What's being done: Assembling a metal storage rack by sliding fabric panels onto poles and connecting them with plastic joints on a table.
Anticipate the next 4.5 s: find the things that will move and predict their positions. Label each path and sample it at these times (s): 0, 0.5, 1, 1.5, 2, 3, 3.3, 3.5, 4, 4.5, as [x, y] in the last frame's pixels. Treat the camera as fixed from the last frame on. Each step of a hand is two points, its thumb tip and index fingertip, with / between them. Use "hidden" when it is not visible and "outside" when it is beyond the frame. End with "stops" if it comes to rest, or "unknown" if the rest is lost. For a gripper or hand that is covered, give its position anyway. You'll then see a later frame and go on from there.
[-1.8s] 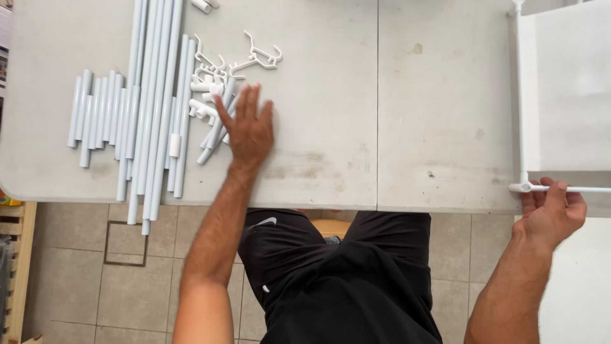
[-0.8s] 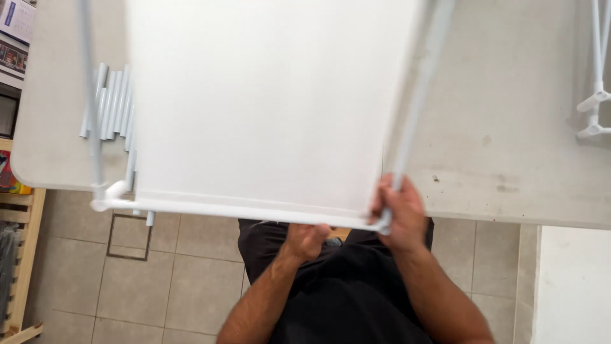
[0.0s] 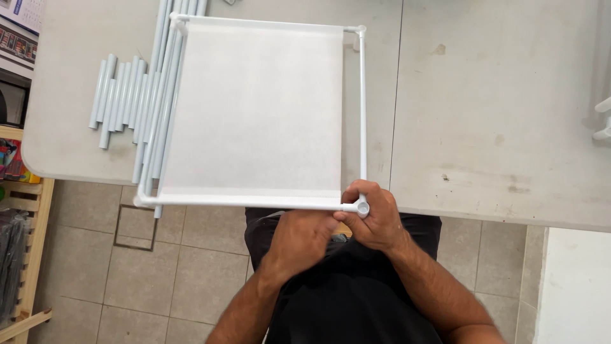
white fabric panel: [258, 115] [280, 108] [287, 128] [289, 133] [290, 141] [291, 155] [305, 154] [304, 162] [304, 204] [306, 249]
pole with two corner joints: [363, 115] [380, 117] [392, 139] [399, 146] [403, 158] [399, 188] [401, 163] [403, 176] [397, 197] [405, 244]
pole with two corner joints: [160, 107] [193, 100] [189, 112] [188, 119] [185, 123] [193, 135] [214, 144] [213, 154] [209, 185] [173, 223]
thin metal pole: [267, 24] [300, 21] [308, 46] [312, 53] [319, 63] [315, 70] [316, 61] [310, 68] [290, 109] [265, 167]
thin metal pole: [250, 203] [260, 201] [261, 212] [258, 218] [256, 225] [265, 241] [291, 248] [302, 257] [316, 289] [315, 305]
white plastic corner joint: [178, 20] [212, 19] [221, 32] [224, 39] [230, 45] [227, 55] [222, 57] [213, 65] [187, 122] [124, 167]
left hand: [341, 214]/[331, 227] [341, 202]/[335, 197] [361, 232]/[343, 225] [366, 248]/[345, 236] [365, 261]/[344, 247] [349, 237]/[332, 261] [356, 252]/[347, 270] [380, 296]/[359, 269] [361, 115]/[358, 91] [396, 173]/[376, 167]
right hand: [335, 213]/[348, 194] [333, 229]/[344, 207] [345, 237]/[368, 232] [354, 248]/[367, 243] [356, 273]/[373, 255] [416, 140]/[420, 119] [392, 144]/[394, 126] [398, 146]/[393, 134] [387, 181]/[384, 165] [403, 189]/[395, 151]

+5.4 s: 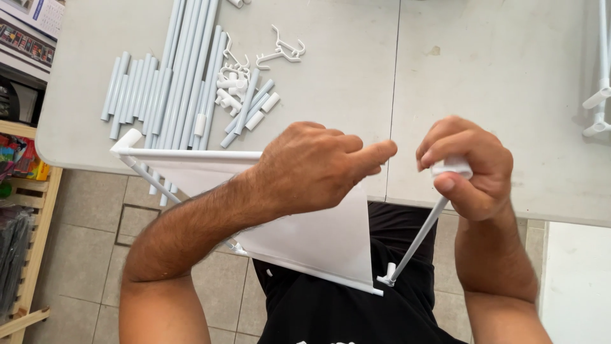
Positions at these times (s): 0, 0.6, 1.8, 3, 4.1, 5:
white fabric panel: [305, 229] [307, 214] [285, 197] [288, 198] [308, 185] [327, 152]
pole with two corner joints: [422, 229] [435, 157] [494, 103] stops
pole with two corner joints: [174, 197] [187, 186] [182, 184] [191, 183] [222, 176] [145, 170]
thin metal pole: [253, 155] [260, 141] [230, 123] [255, 120] [304, 101] [234, 64]
thin metal pole: [311, 272] [311, 259] [298, 261] [296, 266] [319, 269] [299, 254]
white plastic corner joint: [124, 145] [143, 128] [143, 130] [160, 119] [210, 107] [106, 73]
left hand: [378, 167]/[378, 152] [351, 147]/[365, 137] [300, 119]/[303, 104] [331, 121]/[331, 112] [236, 190]/[225, 185] [149, 176]/[162, 173]
right hand: [438, 175]/[427, 162] [434, 173]/[436, 161] [370, 193]/[376, 179] [425, 147]/[439, 131] [353, 184]/[355, 178] [399, 140]/[403, 117]

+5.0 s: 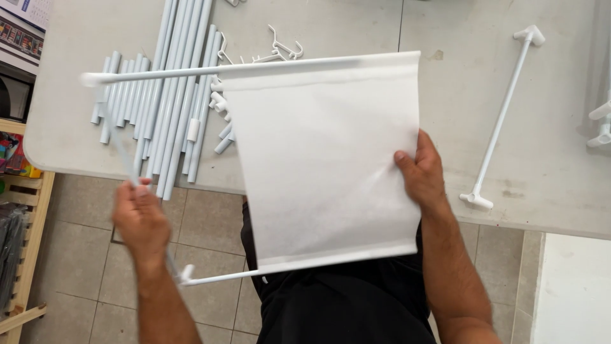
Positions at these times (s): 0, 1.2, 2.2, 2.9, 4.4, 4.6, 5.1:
white fabric panel: [327, 162] [390, 122] [385, 122] stops
pole with two corner joints: [136, 182] [139, 187] [309, 191] [300, 214] [301, 210] stops
thin metal pole: [229, 69] [194, 40] [458, 167] [462, 190] [454, 180] [457, 182] [457, 184]
thin metal pole: [296, 267] [298, 283] [372, 286] [369, 290] [377, 287] stops
white plastic corner joint: [93, 80] [81, 87] [330, 126] [332, 164] stops
left hand: [140, 188]/[154, 183] [135, 181]/[150, 181] [311, 201]/[323, 187] [336, 154]/[329, 165] [326, 154]/[327, 163] [322, 151]/[326, 162] [321, 152]/[324, 162]
right hand: [401, 149]/[406, 126] [364, 170]/[384, 130] [477, 172]/[475, 173] [497, 204]/[513, 189] [521, 197]/[521, 189] [536, 197]/[554, 184] [540, 205]/[558, 198]

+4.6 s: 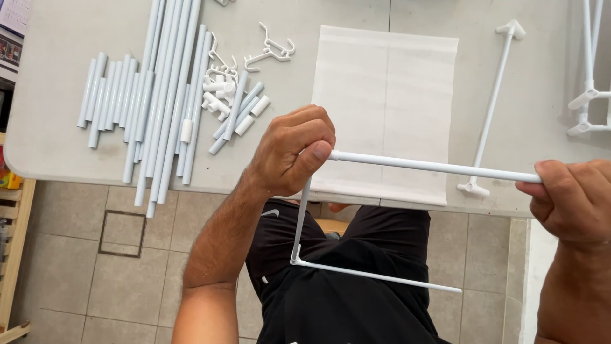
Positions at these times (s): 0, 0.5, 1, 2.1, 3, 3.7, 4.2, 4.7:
pole with two corner joints: [305, 203] [303, 201] [304, 196] [303, 195] [303, 198] [304, 198] [311, 200] [316, 194]
thin metal pole: [453, 169] [454, 171] [450, 167] [450, 165] [450, 170] [450, 171] [488, 84] [310, 101]
white plastic corner joint: [332, 155] [330, 155] [332, 149] [331, 151] [331, 150] [330, 152] [325, 128] [329, 132]
left hand: [325, 142]/[327, 155] [324, 143]/[324, 155] [326, 134]/[325, 151] [323, 137]/[323, 152] [324, 136]/[322, 152] [321, 138]/[320, 153] [334, 164]/[327, 114] [327, 221]/[332, 224]
right hand: [526, 182]/[541, 169] [530, 189]/[545, 182] [533, 188]/[539, 182] [537, 183]/[537, 178] [534, 186]/[522, 177] [541, 190]/[537, 188] [486, 164]/[490, 179] [307, 153]/[316, 138]

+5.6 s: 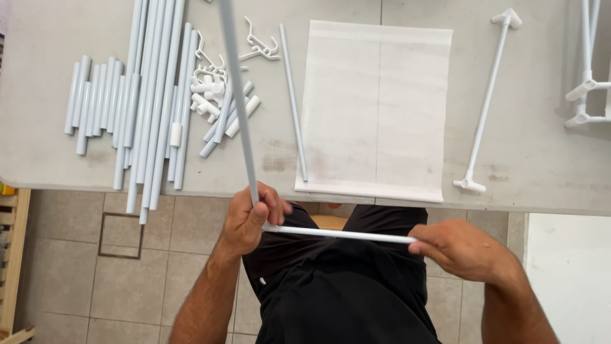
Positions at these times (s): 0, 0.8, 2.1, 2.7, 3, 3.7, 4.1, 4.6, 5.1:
pole with two corner joints: [239, 100] [242, 78] [155, 106] [209, 104] [240, 103] [357, 180] [349, 183] [334, 187] [335, 179]
thin metal pole: [358, 236] [344, 179] [298, 91] [284, 94] stops
white plastic corner joint: hidden hidden hidden hidden hidden [463, 134] [453, 145] [441, 157] [456, 174]
left hand: [264, 207]/[278, 210] [243, 144]/[257, 170] [188, 194]/[215, 210] [223, 192]/[243, 210] [241, 196]/[257, 212] [269, 236]/[262, 216] [249, 238]/[245, 210] [223, 209]/[228, 197] [212, 171]/[225, 189]
right hand: [410, 248]/[425, 255] [412, 179]/[437, 189] [307, 147]/[313, 112] [295, 154]/[298, 125] [305, 145]/[305, 122] [482, 116]/[455, 126] [463, 131]/[445, 149] [453, 135]/[434, 129] [460, 161]/[477, 156]

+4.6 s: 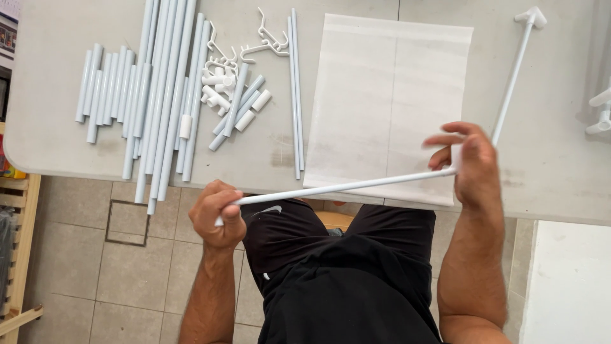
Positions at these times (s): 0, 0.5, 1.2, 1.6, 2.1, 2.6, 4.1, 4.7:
pole with two corner joints: [344, 187] [346, 180] [332, 169] [327, 182] [337, 193] [337, 189] [311, 176] [203, 142]
white plastic corner joint: [456, 161] [472, 179] [463, 164] [443, 152] [444, 149] [457, 151] [457, 137] [433, 122]
left hand: [232, 207]/[237, 194] [221, 168]/[234, 186] [205, 171]/[225, 180] [214, 226]/[217, 207] [245, 254]/[241, 228] [235, 236]/[236, 209] [178, 214]/[179, 199] [113, 213]/[121, 219]
right hand: [469, 138]/[448, 130] [477, 165]/[495, 161] [439, 164]/[453, 149] [478, 137]/[415, 146] [464, 130]/[420, 148] [473, 146]/[447, 128] [463, 120]/[457, 116] [413, 137]/[430, 106]

